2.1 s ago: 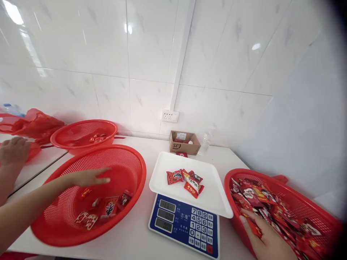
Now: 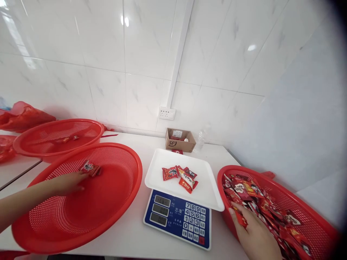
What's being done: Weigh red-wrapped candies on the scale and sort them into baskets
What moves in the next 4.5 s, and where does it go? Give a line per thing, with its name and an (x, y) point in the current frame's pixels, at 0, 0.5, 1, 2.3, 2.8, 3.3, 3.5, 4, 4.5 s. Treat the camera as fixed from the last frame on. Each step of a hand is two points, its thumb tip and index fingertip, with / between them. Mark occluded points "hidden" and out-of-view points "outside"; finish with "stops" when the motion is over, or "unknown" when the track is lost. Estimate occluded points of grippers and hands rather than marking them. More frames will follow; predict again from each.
red perforated plastic basket: (80, 196) (80, 196) (80, 196) hidden (116, 150) stops
red jujube packet with black character: (170, 173) (170, 173) (170, 173) (170, 173) (170, 173) (173, 172) (174, 176) (184, 214) (186, 233)
slim red-orange candy packet: (241, 217) (240, 217) (240, 218) (239, 217) (237, 215) (236, 215) (237, 216) (231, 247) (225, 253)
small bunch of red candy packets: (87, 183) (94, 172) hidden (117, 146) stops
right hand: (232, 210)/(230, 204) (232, 210)/(230, 205) (232, 210)/(231, 205) (234, 209)/(232, 203) (234, 209)/(231, 203) (234, 208)/(229, 203) (235, 208)/(230, 203) (216, 237)/(201, 223) (202, 229)/(207, 255)

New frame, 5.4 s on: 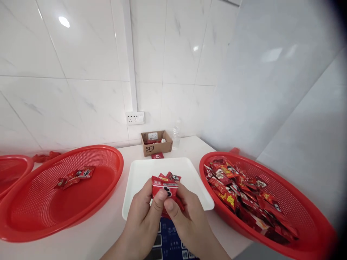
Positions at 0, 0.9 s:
red jujube packet with black character: (165, 191) (147, 180)
slim red-orange candy packet: (181, 204) (161, 188)
left hand: (164, 190)/(173, 189) (142, 179)/(156, 184)
right hand: (163, 198)/(160, 200) (136, 185)/(144, 190)

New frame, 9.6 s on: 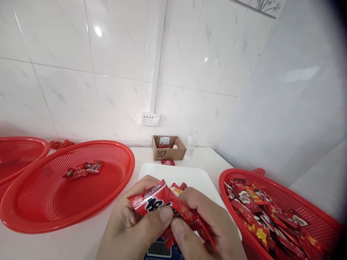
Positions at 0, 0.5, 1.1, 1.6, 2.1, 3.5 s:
red jujube packet with black character: (156, 207) (160, 205) (165, 207) (175, 199) (171, 202) (179, 194)
slim red-orange candy packet: (207, 223) (209, 224) (207, 226) (213, 216) (215, 218) (210, 215)
left hand: (171, 207)/(167, 208) (170, 203)/(171, 195) (164, 189)/(164, 193) (186, 204)/(189, 197) (183, 203)/(181, 199) (178, 201)/(185, 215)

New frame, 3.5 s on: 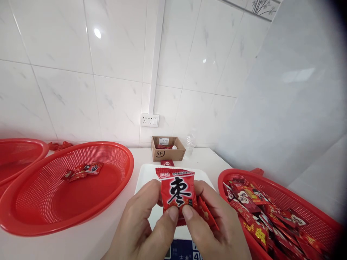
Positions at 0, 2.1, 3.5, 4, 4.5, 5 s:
red jujube packet with black character: (177, 194) (171, 196) (170, 197) (168, 204) (171, 210) (172, 209)
slim red-orange candy packet: (208, 214) (207, 226) (207, 221) (203, 221) (209, 229) (206, 222)
left hand: (176, 201)/(184, 214) (170, 197)/(176, 188) (176, 200)/(183, 195) (179, 202)/(178, 207) (184, 207)/(182, 214) (185, 202)/(181, 203)
right hand: (182, 202)/(178, 206) (177, 212)/(170, 211) (178, 205)/(171, 215) (175, 212)/(176, 222) (178, 216)/(186, 233) (179, 206)/(176, 209)

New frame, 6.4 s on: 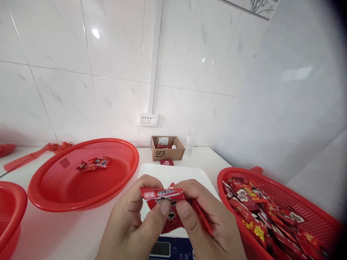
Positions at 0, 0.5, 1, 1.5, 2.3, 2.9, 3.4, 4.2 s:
red jujube packet with black character: (165, 206) (161, 205) (167, 196) (171, 194) (166, 195) (165, 200) (174, 193) (169, 187)
slim red-orange candy packet: (203, 217) (196, 218) (201, 214) (200, 215) (201, 220) (200, 224) (209, 218) (211, 214)
left hand: (170, 192)/(165, 197) (166, 189)/(165, 195) (172, 193)/(169, 187) (172, 188)/(181, 182) (171, 196)/(174, 188) (171, 196)/(172, 192) (173, 197)/(180, 187) (175, 198)/(179, 186)
right hand: (174, 197)/(166, 203) (170, 201)/(169, 216) (177, 194)/(174, 208) (167, 199)/(168, 209) (172, 205)/(172, 214) (168, 208)/(172, 219) (178, 197)/(174, 212) (181, 191)/(176, 211)

